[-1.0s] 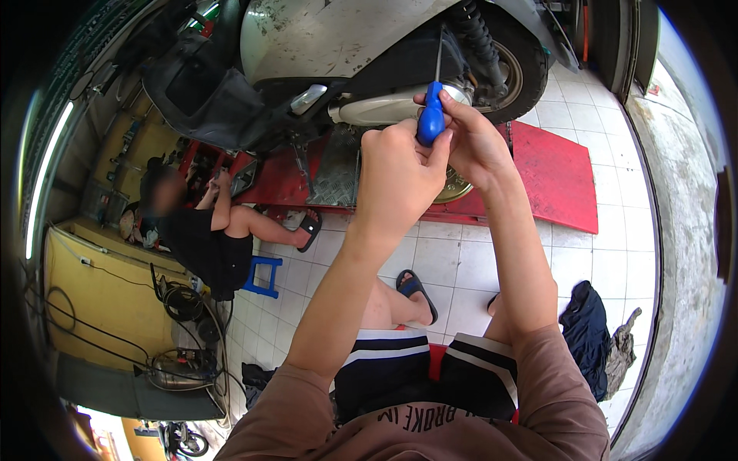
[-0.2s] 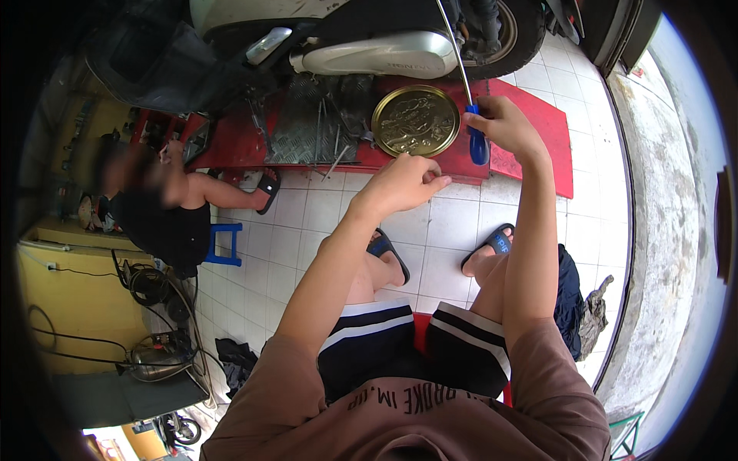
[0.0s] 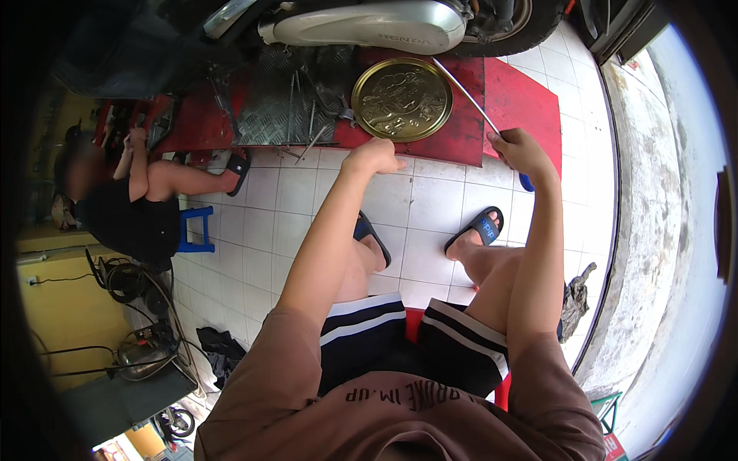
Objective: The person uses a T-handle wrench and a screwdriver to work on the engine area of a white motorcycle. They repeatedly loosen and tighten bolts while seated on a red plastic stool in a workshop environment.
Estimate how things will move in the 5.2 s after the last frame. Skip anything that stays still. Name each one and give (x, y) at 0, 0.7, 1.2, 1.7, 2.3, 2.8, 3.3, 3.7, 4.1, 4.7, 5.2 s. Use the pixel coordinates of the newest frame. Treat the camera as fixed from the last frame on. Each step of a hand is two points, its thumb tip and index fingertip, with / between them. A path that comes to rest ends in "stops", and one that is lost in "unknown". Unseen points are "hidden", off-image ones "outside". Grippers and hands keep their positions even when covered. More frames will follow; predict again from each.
long screwdriver with blue handle: (489, 123) (498, 137) (448, 119) (429, 114) (431, 114) (437, 119) (428, 125) (396, 132) (391, 116) (381, 87) (380, 76)
small dark screw: hidden hidden (370, 89) (359, 88) (363, 84) hidden hidden hidden (337, 40) hidden hidden
left hand: (405, 162)/(394, 156) (435, 103)/(433, 99) (369, 94)/(371, 91) (356, 88)/(356, 83) (361, 87)/(363, 81) (367, 96)/(371, 91) (359, 95)/(363, 93) (347, 75)/(334, 67) (365, 65)/(338, 43) (353, 17)/outside (351, 9)/outside
right hand: (488, 136)/(500, 152) (500, 155)/(503, 157) (469, 132)/(477, 136) (461, 128)/(468, 132) (461, 128)/(467, 135) (466, 129)/(473, 133) (464, 138)/(463, 144) (421, 155)/(417, 150) (402, 153)/(405, 140) (382, 118)/(392, 105) (378, 106)/(392, 100)

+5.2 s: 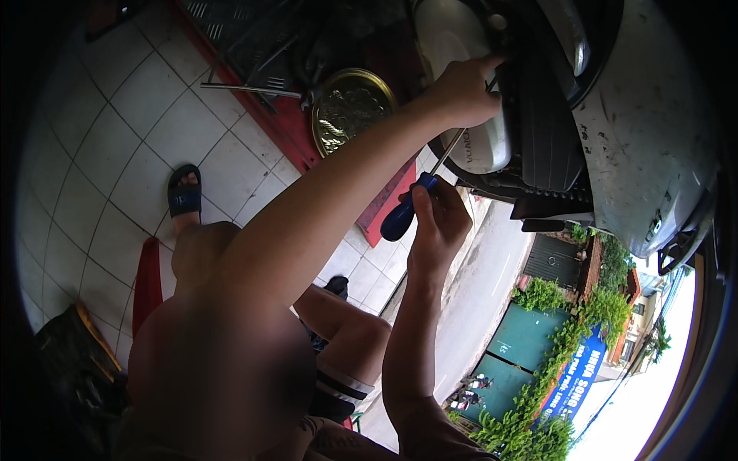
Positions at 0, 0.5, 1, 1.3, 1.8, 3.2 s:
long screwdriver with blue handle: (442, 160) (474, 144) (485, 118) (464, 126) (458, 117) (452, 107)
left hand: (498, 97)/(505, 57) (421, 81)/(413, 108) (395, 127)/(419, 172) (393, 190)/(390, 173) (402, 183)/(378, 174) (361, 132)/(392, 187)
right hand: (421, 187)/(421, 181) (480, 176)/(455, 144) (458, 127)/(440, 99) (436, 109)/(410, 107) (437, 99)/(408, 91) (415, 102)/(401, 110)

